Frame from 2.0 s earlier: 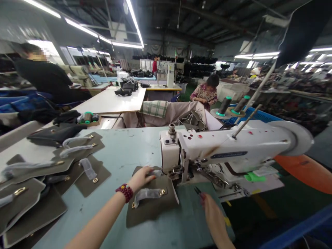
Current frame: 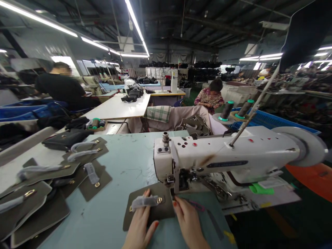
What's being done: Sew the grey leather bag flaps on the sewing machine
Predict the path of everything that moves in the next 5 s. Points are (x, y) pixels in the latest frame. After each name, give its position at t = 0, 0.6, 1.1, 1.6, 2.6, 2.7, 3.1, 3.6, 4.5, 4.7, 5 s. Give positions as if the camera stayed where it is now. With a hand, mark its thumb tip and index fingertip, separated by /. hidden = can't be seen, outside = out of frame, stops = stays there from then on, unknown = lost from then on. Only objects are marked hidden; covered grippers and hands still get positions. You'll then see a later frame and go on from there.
grey leather bag flap with wrapped handle: (148, 206) (135, 204) (135, 202) (137, 200) (138, 193) (137, 194) (136, 196) (136, 197) (137, 189) (138, 188) (146, 192)
left hand: (153, 217)/(152, 198) (159, 202)/(162, 187) (161, 198)/(161, 186) (160, 198)/(162, 186) (161, 193)/(158, 189) (161, 193)/(158, 188) (161, 193)/(158, 185) (162, 193)/(159, 186) (159, 184)/(154, 186) (159, 180)/(154, 183) (161, 217)/(163, 214)
right hand: (177, 202)/(172, 199) (168, 197)/(166, 210) (169, 193)/(166, 204) (169, 194)/(165, 204) (168, 202)/(164, 200) (168, 200)/(163, 201) (168, 200)/(163, 203) (168, 199)/(164, 207) (169, 190)/(164, 203) stops

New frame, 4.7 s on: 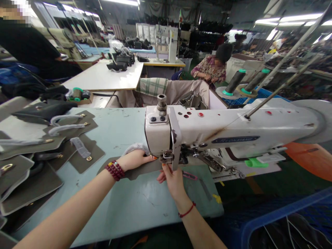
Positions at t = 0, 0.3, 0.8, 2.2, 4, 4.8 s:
grey leather bag flap with wrapped handle: (133, 162) (141, 166) (133, 167) (135, 167) (145, 200) (160, 203)
left hand: (155, 154)/(150, 157) (157, 187)/(159, 184) (158, 168)/(152, 183) (159, 159)/(155, 171) (159, 158)/(158, 154) unknown
right hand: (164, 162)/(160, 173) (163, 162)/(161, 175) (163, 163)/(161, 174) (163, 170)/(161, 176) (158, 165)/(157, 175) (164, 185)/(164, 195)

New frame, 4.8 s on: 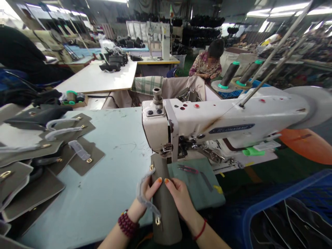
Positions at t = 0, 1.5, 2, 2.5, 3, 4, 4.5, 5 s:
grey leather bag flap with wrapped handle: (163, 197) (159, 177) (158, 175) (156, 173) (149, 167) (147, 164) stops
right hand: (166, 180)/(167, 190) (164, 163)/(164, 173) (165, 160)/(165, 169) (165, 159)/(166, 169) (164, 158)/(160, 167) (161, 159)/(157, 166) (157, 161)/(154, 167) (159, 162)/(156, 169)

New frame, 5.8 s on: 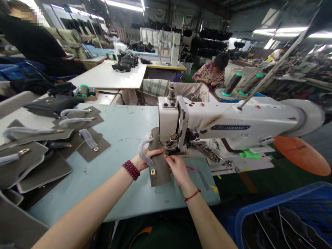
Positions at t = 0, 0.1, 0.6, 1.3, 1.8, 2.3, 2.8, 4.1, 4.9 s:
grey leather bag flap with wrapped handle: (158, 159) (158, 159) (159, 158) (161, 158) (162, 160) (162, 158) (160, 154) (157, 155) (155, 152)
left hand: (163, 151)/(165, 147) (163, 150)/(165, 147) (162, 148)/(164, 144) (163, 150)/(163, 147) (164, 153)/(164, 151) (165, 152)/(164, 151) (167, 149)/(166, 143) (159, 166)/(164, 164) (164, 160)/(167, 168)
right hand: (165, 155)/(165, 164) (165, 155)/(165, 164) (166, 153)/(166, 162) (169, 155)/(169, 162) (172, 154)/(175, 163) (172, 153)/(173, 162) (171, 154)/(168, 159) (168, 163)/(166, 172) (166, 157)/(165, 167)

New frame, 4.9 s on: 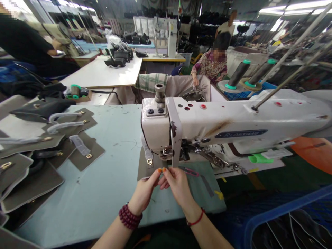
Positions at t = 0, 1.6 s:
grey leather bag flap with wrapped handle: (150, 160) (142, 161)
left hand: (160, 170)/(165, 178) (138, 182)/(139, 175)
right hand: (163, 168)/(162, 178) (166, 163)/(161, 169)

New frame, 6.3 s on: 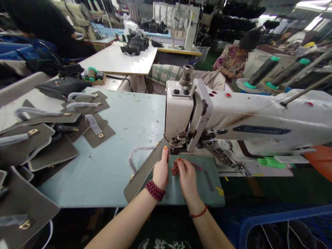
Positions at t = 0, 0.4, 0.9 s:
grey leather bag flap with wrapped handle: (145, 169) (145, 166) (147, 181)
right hand: (178, 159)/(173, 166) (166, 147)/(162, 157) (167, 148)/(165, 158)

